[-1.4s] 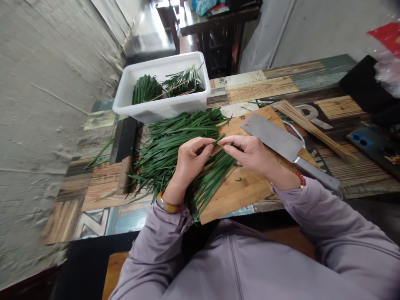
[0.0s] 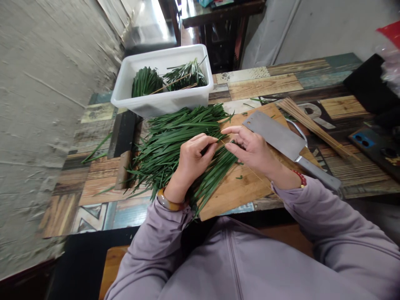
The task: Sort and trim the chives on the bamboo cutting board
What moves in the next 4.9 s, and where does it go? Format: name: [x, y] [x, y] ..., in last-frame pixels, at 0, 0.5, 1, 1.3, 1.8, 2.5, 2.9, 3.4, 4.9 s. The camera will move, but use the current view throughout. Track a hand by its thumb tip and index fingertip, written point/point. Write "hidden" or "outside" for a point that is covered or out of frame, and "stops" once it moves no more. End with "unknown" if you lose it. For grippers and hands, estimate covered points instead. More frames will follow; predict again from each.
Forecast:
bunch of green chives: [213, 173] [214, 174] [213, 172] [213, 175] [213, 173] [213, 168] [204, 174] [192, 150] outside
thin bamboo skewer: [246, 164] [248, 165] [242, 155] [245, 164] [246, 164] [240, 159] [229, 155] [242, 91] hidden
left hand: [215, 144]/[219, 146] [220, 146]/[224, 148] [221, 144]/[223, 150] [223, 148]/[224, 153] [220, 150]/[221, 154] [221, 147]/[217, 153] [213, 149]/[208, 153] [160, 176]/[159, 163] unknown
right hand: [226, 145]/[221, 134] [225, 143]/[224, 136] [236, 131]/[225, 134] [223, 142]/[225, 145] [225, 142]/[226, 146] [232, 129]/[224, 136] [228, 158]/[223, 156] [236, 113]/[224, 113] unknown

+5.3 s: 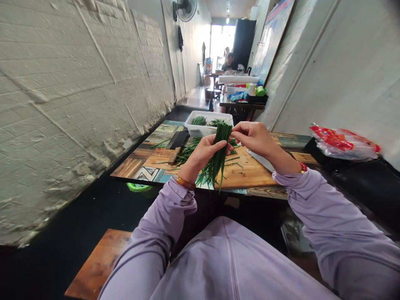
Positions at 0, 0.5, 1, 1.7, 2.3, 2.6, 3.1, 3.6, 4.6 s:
bunch of green chives: [218, 152] [221, 167] [231, 167] [233, 162] [230, 153] [230, 155] stops
thin bamboo skewer: [233, 131] [245, 164] [253, 188] [251, 178] [248, 160] stops
left hand: [229, 142]/[230, 143] [239, 159]/[234, 163] [228, 170]/[226, 170] [234, 158]/[233, 158] [233, 142]/[231, 144] stops
right hand: [233, 135]/[232, 139] [227, 144]/[227, 145] [246, 156]/[243, 162] [242, 154]/[241, 159] [238, 144]/[235, 146] [238, 147]/[234, 149] stops

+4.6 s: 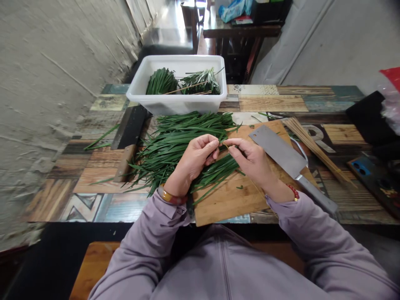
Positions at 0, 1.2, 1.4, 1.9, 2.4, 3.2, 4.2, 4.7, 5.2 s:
left hand: [224, 140]/[218, 147] [223, 145]/[216, 144] [223, 146]/[215, 145] [224, 146]/[217, 146] [220, 147]/[219, 149] [222, 146]/[219, 149] [226, 146]/[227, 154] [219, 143]/[223, 143] [222, 144]/[220, 148]
right hand: [230, 148]/[221, 145] [228, 149]/[220, 147] [228, 149]/[220, 147] [228, 149]/[220, 147] [228, 149]/[221, 148] [228, 150]/[226, 143] [230, 146]/[230, 149] [229, 149]/[224, 147] [228, 150]/[222, 148]

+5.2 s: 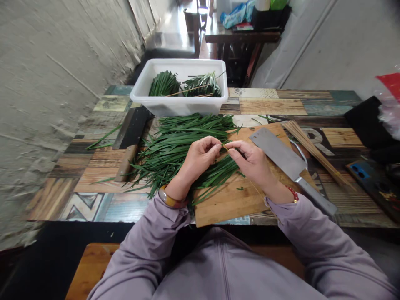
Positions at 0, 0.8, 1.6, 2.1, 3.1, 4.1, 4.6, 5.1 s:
left hand: [223, 145]/[222, 149] [221, 148]/[222, 149] [218, 148]/[225, 150] [219, 150]/[224, 149] [225, 155]/[229, 159] [212, 134]/[214, 133] [212, 134]/[215, 128] [208, 133]/[211, 136]
right hand: [229, 151]/[223, 149] [229, 151]/[222, 149] [229, 152]/[223, 151] [229, 152]/[224, 144] [232, 148]/[230, 146] [231, 149]/[233, 154] stops

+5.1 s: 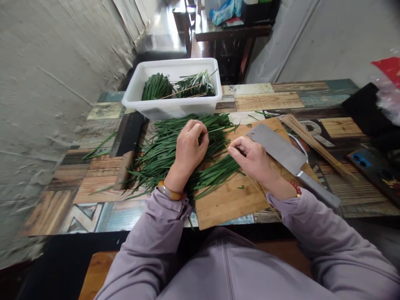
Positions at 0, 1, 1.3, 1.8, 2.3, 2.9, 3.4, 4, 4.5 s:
left hand: [204, 134]/[208, 136] [222, 143]/[223, 147] [223, 144]/[224, 146] [224, 145]/[222, 144] [222, 143]/[221, 145] [224, 145]/[223, 147] [223, 145]/[223, 146] stops
right hand: [228, 149]/[231, 152] [232, 145]/[225, 143] [231, 145]/[226, 145] [231, 146]/[226, 145] [231, 148]/[225, 146] [230, 147]/[224, 147] [230, 147]/[225, 147] [230, 147]/[225, 148] [229, 147]/[229, 133]

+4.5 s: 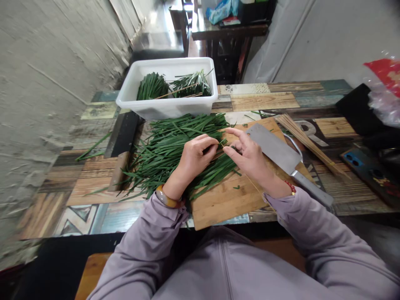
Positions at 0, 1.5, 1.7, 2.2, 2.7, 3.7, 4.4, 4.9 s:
left hand: [215, 146]/[221, 148] [212, 142]/[213, 139] [209, 141]/[213, 141] [214, 145]/[218, 144] [214, 145]/[217, 145] [214, 146]/[219, 147] [222, 153]/[225, 156] [220, 154]/[221, 159]
right hand: [225, 148]/[224, 133] [225, 148]/[222, 144] [225, 149]/[220, 145] [226, 147]/[219, 145] [226, 147]/[219, 146] [225, 146]/[225, 132] [226, 146]/[231, 148] [225, 147]/[225, 145]

